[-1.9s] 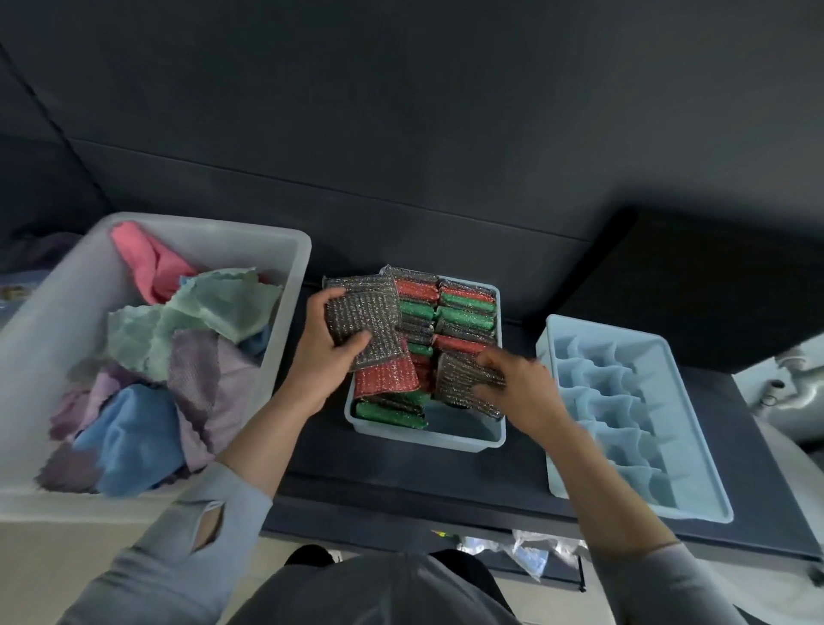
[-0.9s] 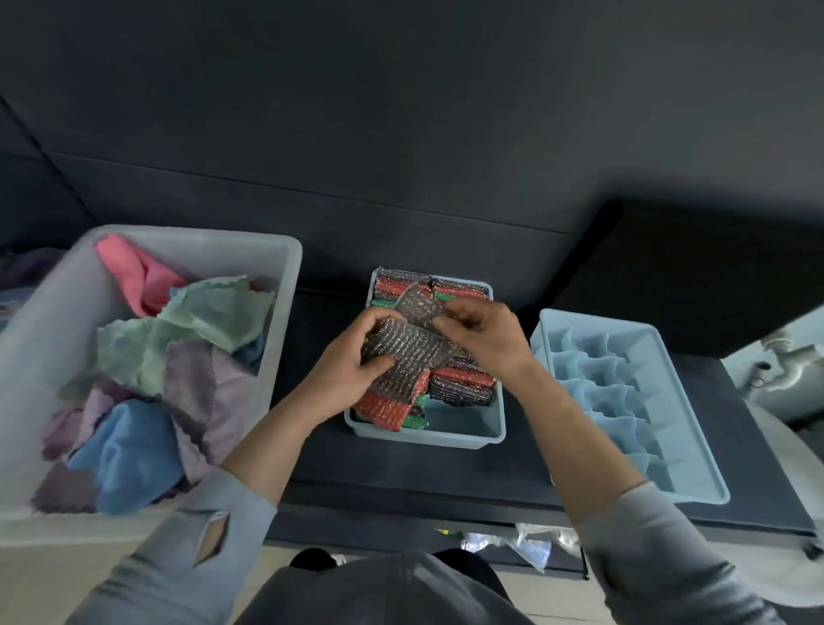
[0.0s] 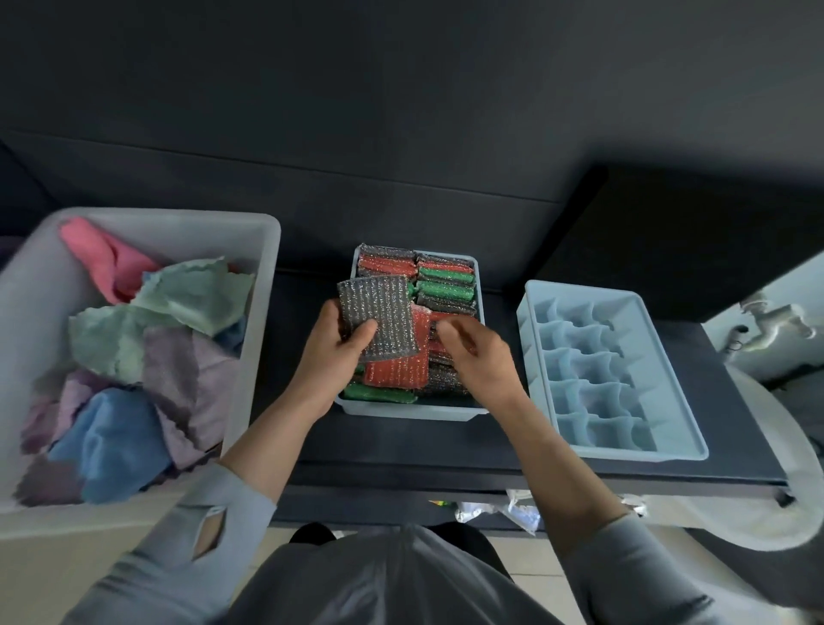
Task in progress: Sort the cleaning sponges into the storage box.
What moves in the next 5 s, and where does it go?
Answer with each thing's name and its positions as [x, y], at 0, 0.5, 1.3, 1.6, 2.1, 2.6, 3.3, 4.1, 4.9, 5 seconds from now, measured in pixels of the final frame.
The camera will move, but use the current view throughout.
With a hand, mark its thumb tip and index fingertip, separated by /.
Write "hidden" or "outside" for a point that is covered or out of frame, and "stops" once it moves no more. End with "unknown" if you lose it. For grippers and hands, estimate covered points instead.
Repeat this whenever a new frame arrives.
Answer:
red scouring sponge: [400, 361] [453, 369] [452, 398] stops
silver-gray scouring sponge: [377, 317] [349, 311] [380, 325] [430, 340] [437, 394] [428, 393] [682, 446] stops
blue storage box of sponges: [415, 335] [415, 335] [415, 335] [415, 335] [415, 335] [415, 335] [416, 330] [475, 384] [491, 407] [500, 403]
blue divided storage box: [606, 370] [606, 370] [606, 370] [606, 370] [606, 370] [606, 370] [606, 370] [614, 368] [451, 328] [443, 329]
left hand: [373, 319]/[367, 309] [341, 315]/[337, 307] [371, 324]/[365, 311] [410, 364]/[400, 338] [394, 399]/[396, 387] [393, 397]/[397, 389] [392, 385]/[392, 358] [440, 436]/[396, 381] [355, 383]/[350, 333] [349, 379]/[340, 332]
right hand: [438, 327]/[438, 327] [470, 366]/[467, 359] [434, 346]/[445, 333] [439, 345]/[459, 351] [462, 394]/[441, 378] [437, 389]/[432, 393] [489, 355]/[477, 327] [702, 402]/[695, 404] [559, 385]/[546, 384] [573, 384]/[561, 385]

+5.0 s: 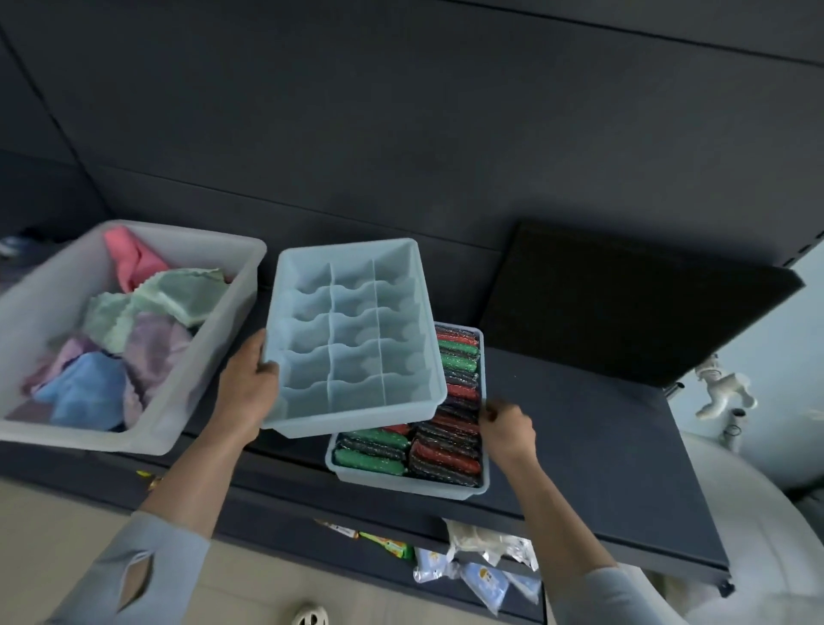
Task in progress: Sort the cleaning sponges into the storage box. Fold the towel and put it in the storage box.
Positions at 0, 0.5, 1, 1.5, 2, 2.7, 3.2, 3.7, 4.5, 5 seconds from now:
blue storage box of sponges: [422, 425] [542, 415] [502, 400] stops
blue divided storage box: [354, 335] [393, 395] stops
large white plastic bin: [116, 335] [116, 335] [116, 335] [175, 355] [200, 353] [187, 336] stops
light green cloth: [180, 294] [180, 294] [180, 294] [180, 294] [180, 294] [277, 303] [259, 215] [264, 193] [285, 222] [306, 229]
left hand: [268, 366]/[272, 327] [316, 397]/[322, 364] [242, 375]/[223, 334] [296, 386]/[281, 352] [320, 402]/[311, 358] [260, 285]/[274, 250] [262, 123]/[261, 130] [263, 176]/[262, 161] [302, 146]/[288, 138] [286, 168]/[281, 146]
right hand: [487, 414]/[480, 415] [620, 444]/[607, 440] [431, 399]/[434, 370] [415, 414]/[424, 384] [414, 383]/[415, 359] [295, 287]/[295, 287] [327, 175]/[330, 180] [292, 107]/[300, 107] [301, 157]/[315, 135] [312, 162]/[318, 132]

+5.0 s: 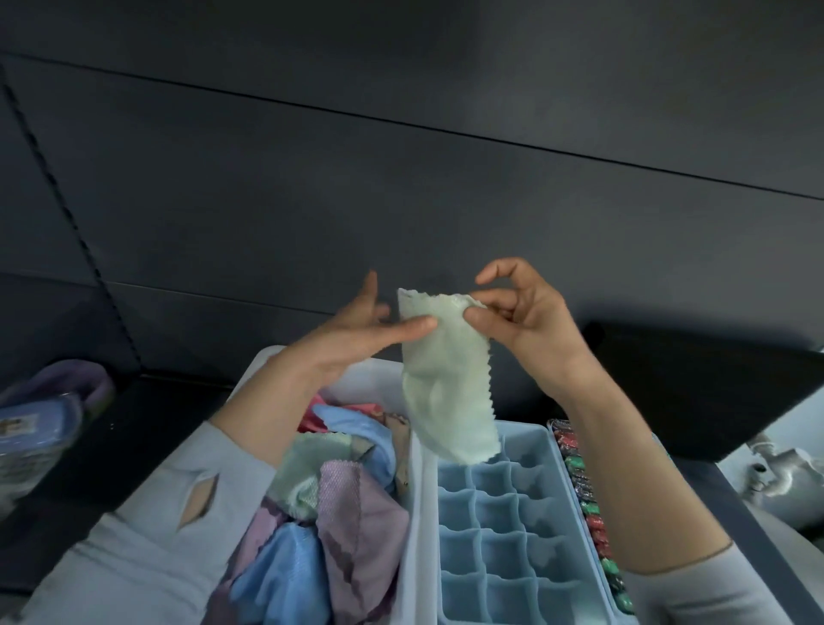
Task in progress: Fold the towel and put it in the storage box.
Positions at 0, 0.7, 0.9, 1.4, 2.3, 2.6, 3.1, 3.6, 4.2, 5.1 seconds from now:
light green cloth: [448, 374] [435, 370] [447, 362] [460, 370] [459, 410] [467, 394] [436, 362] [453, 386] [452, 403] [462, 411]
left hand: [439, 319]/[388, 278] [434, 301]/[437, 313] [421, 300]/[421, 295] [463, 300]/[458, 306] [445, 387]/[449, 371] [429, 355]/[455, 346] [436, 352]/[441, 348] [447, 351]/[450, 368] [426, 349]/[448, 366] [444, 410]/[451, 388]
right hand: [468, 312]/[480, 285] [479, 324]/[483, 329] [492, 313]/[497, 315] [473, 292]/[487, 285] [462, 377]/[450, 369] [489, 367]/[474, 372] [471, 387]/[451, 352] [470, 352]/[462, 354] [478, 385]/[455, 384] [487, 405]/[462, 396]

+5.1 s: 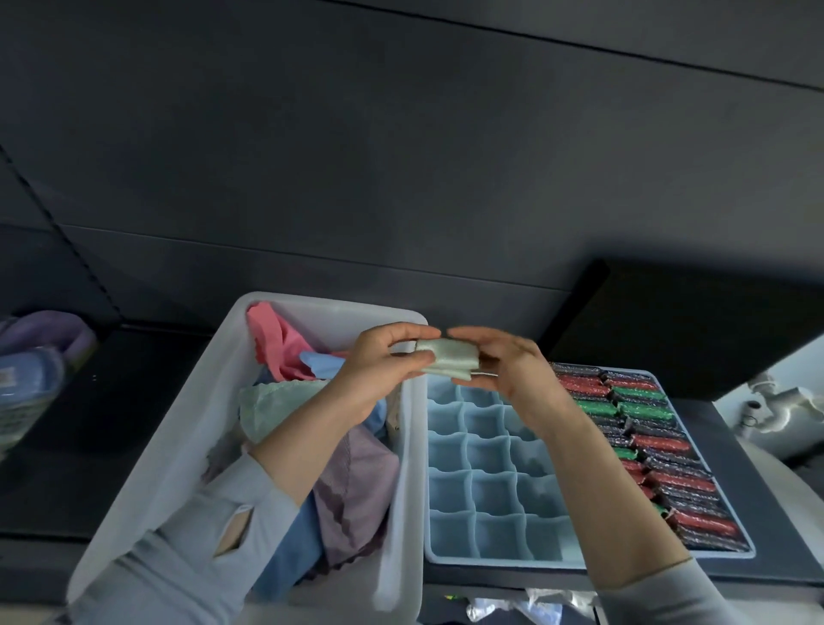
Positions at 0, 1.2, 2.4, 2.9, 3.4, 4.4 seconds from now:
light green cloth: [448, 357] [435, 389] [441, 394] stops
light blue cloth: [337, 376] [337, 376] [337, 376] [255, 316] hidden outside
left hand: [431, 356]/[438, 333] [421, 393]/[430, 372] [335, 377]/[341, 350] [280, 408]/[282, 392] [349, 284]/[354, 280] [320, 181]/[309, 190]
right hand: [478, 349]/[451, 341] [454, 392]/[442, 380] [456, 370]/[441, 360] [342, 361]/[346, 363] [388, 319]/[378, 305] [461, 263]/[480, 274]

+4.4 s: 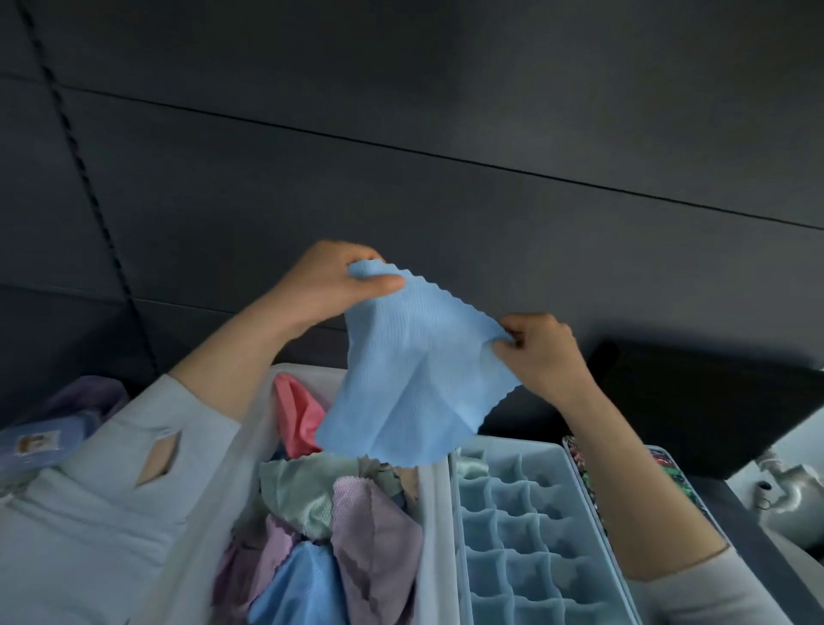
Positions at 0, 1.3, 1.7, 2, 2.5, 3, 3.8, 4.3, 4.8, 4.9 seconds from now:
light blue cloth: [415, 367] [452, 360] [451, 366] [446, 322] [450, 327] [427, 335] [451, 352] [443, 346] [447, 382] [453, 348]
left hand: [403, 280]/[391, 285] [433, 274]/[435, 269] [436, 316]/[437, 311] [424, 289]/[436, 295] [439, 283]/[451, 289] [438, 288]/[442, 287] [451, 294]/[452, 323] [430, 303]/[447, 290] [436, 369]/[441, 356] [429, 364]/[437, 352]
right hand: [504, 344]/[524, 354] [468, 321]/[461, 326] [485, 315]/[474, 303] [488, 304]/[491, 317] [473, 274]/[479, 292] [452, 309]/[465, 309] [464, 295]/[465, 316] [457, 330]/[458, 330] [459, 364]/[445, 352] [468, 360]/[451, 352]

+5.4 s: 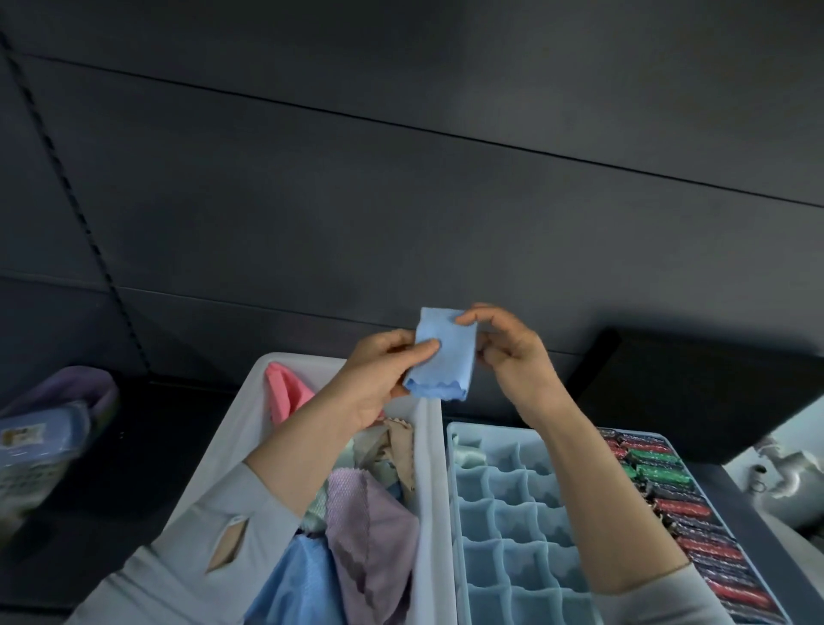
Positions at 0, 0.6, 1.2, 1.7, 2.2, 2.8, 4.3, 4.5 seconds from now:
light blue cloth: [443, 353] [441, 361] [442, 395] [443, 402] [455, 436] [545, 463] [485, 450] hidden
left hand: [437, 345]/[439, 345] [434, 355]/[431, 350] [420, 382]/[422, 367] [433, 398]/[434, 382] [445, 427]/[449, 415] [488, 472]/[495, 446] [445, 442]/[466, 422] [344, 455]/[358, 426]
right hand: [486, 357]/[459, 330] [464, 341]/[445, 351] [460, 377]/[450, 370] [469, 370]/[452, 361] [476, 445]/[452, 424] [548, 476]/[547, 459] [505, 446]/[492, 429] [460, 440]/[448, 433]

